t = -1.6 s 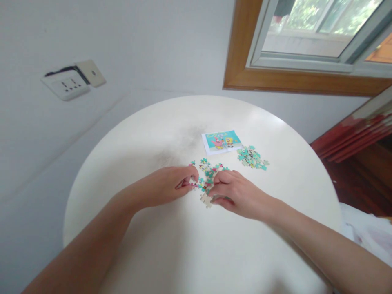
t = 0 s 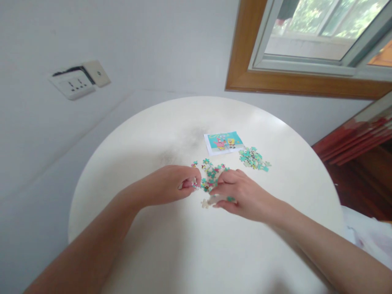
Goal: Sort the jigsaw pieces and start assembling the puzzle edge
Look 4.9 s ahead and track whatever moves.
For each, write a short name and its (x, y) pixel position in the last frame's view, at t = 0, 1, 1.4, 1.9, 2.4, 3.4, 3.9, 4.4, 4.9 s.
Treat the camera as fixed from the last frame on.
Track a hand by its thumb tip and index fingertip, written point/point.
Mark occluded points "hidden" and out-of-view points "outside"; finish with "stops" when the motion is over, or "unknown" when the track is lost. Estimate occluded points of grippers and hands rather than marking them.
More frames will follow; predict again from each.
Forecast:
pile of multicolored jigsaw pieces: (209, 176) (209, 176) (209, 176) (209, 176) (211, 180) (217, 183) (221, 179) (224, 183) (211, 176)
left hand: (191, 188)/(192, 189) (189, 183)/(194, 182) (188, 177)/(193, 177) (182, 168)/(191, 164) (184, 170)/(192, 167) (215, 204)/(215, 161) (212, 183)/(217, 163) (223, 192)/(220, 163) (226, 182)/(225, 164)
right hand: (216, 202)/(211, 196) (218, 184)/(219, 193) (234, 170)/(229, 173) (241, 198)/(231, 177) (229, 196)/(223, 178) (227, 185)/(220, 173) (221, 163)/(214, 157) (243, 151)/(229, 150) unknown

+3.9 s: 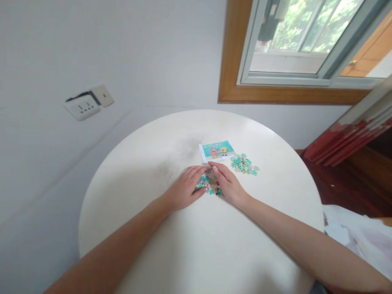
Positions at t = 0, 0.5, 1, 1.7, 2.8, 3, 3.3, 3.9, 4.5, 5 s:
pile of multicolored jigsaw pieces: (209, 182) (212, 185) (201, 179) (185, 187) (185, 175) (181, 174) (182, 171) (193, 172) (182, 170) (181, 169)
pile of green jigsaw edge pieces: (244, 164) (244, 164) (244, 164) (244, 164) (244, 164) (244, 164) (244, 164) (244, 164) (240, 163) (235, 167)
left hand: (207, 188)/(211, 170) (217, 196)/(213, 170) (220, 187)/(219, 171) (218, 192)/(224, 180) (196, 162)/(199, 160) (179, 157)/(182, 150) (182, 175)/(177, 161) (190, 159)/(186, 149) (209, 181)/(211, 180) (200, 172)/(202, 170)
right hand: (214, 170)/(208, 165) (231, 158)/(221, 158) unknown

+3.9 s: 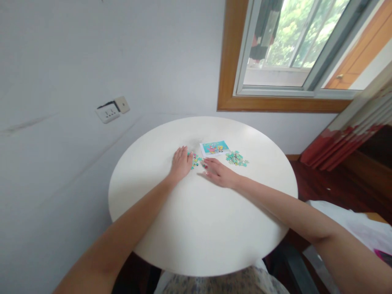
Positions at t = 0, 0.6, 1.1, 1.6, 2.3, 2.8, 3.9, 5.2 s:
pile of multicolored jigsaw pieces: (194, 162) (186, 156) stops
pile of green jigsaw edge pieces: (236, 159) (233, 158) (229, 161) (225, 163) (221, 169) (214, 174) (226, 177) (221, 170)
left hand: (192, 153)/(189, 146) (206, 169)/(208, 170) (200, 163)/(201, 162) (198, 161)/(200, 158) (207, 161)/(211, 155) (203, 151)/(210, 148) (225, 184)/(229, 173) (202, 160)/(206, 162)
right hand: (205, 174)/(202, 162) (234, 157)/(233, 149) (231, 168)/(227, 156) (224, 167)/(223, 156) (218, 179)/(215, 165) (215, 179)/(208, 167) (229, 161)/(222, 156) (226, 172)/(222, 170)

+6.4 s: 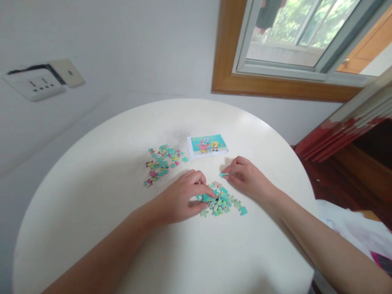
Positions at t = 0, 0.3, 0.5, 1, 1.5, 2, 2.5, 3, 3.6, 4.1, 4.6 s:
pile of green jigsaw edge pieces: (220, 201) (220, 201) (220, 201) (220, 201) (222, 205) (222, 209) (230, 212) (218, 206) stops
light green jigsaw piece: hidden hidden hidden hidden hidden (228, 218) (222, 177) (209, 179) (204, 178) (202, 177) (201, 175)
left hand: (204, 203)/(214, 199) (209, 214)/(220, 214) (209, 211)/(224, 208) (202, 216)/(217, 220) (217, 211)/(227, 192) (220, 214)/(228, 194) (229, 220)/(237, 203) (195, 172)/(203, 171) (201, 181)/(203, 177) (198, 179)/(204, 177) (198, 178)/(201, 173)
right hand: (229, 177)/(222, 174) (235, 179)/(228, 177) (241, 200)/(234, 207) (238, 208)/(229, 214) (239, 210)/(234, 216) (235, 213)/(234, 224) (228, 178)/(224, 177) (214, 176)/(202, 179) (233, 163)/(224, 161) (232, 169)/(223, 168) (234, 175)/(225, 171)

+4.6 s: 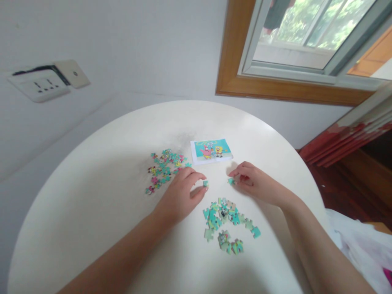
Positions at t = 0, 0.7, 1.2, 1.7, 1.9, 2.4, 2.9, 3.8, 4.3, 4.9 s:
green and yellow jigsaw piece: hidden hidden hidden hidden hidden hidden hidden (229, 217) (223, 190) (221, 187)
right hand: (239, 184)/(230, 179) (238, 183)/(231, 181) (237, 182)/(232, 179) (244, 210)/(232, 213) (234, 222)/(221, 225) (222, 217)/(215, 221) (227, 214)/(218, 216) (236, 216)/(235, 221) (226, 189)/(224, 190) (232, 190)/(225, 192)

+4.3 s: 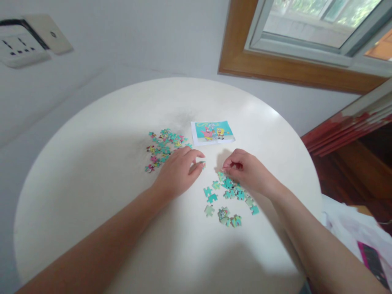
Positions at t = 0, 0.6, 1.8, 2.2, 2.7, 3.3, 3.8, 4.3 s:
right hand: (226, 169)/(224, 171) (232, 170)/(225, 172) (241, 194)/(235, 199) (232, 204)/(222, 210) (223, 199)/(217, 208) (250, 163)/(239, 163) (243, 180)/(237, 182) (244, 175)/(241, 178)

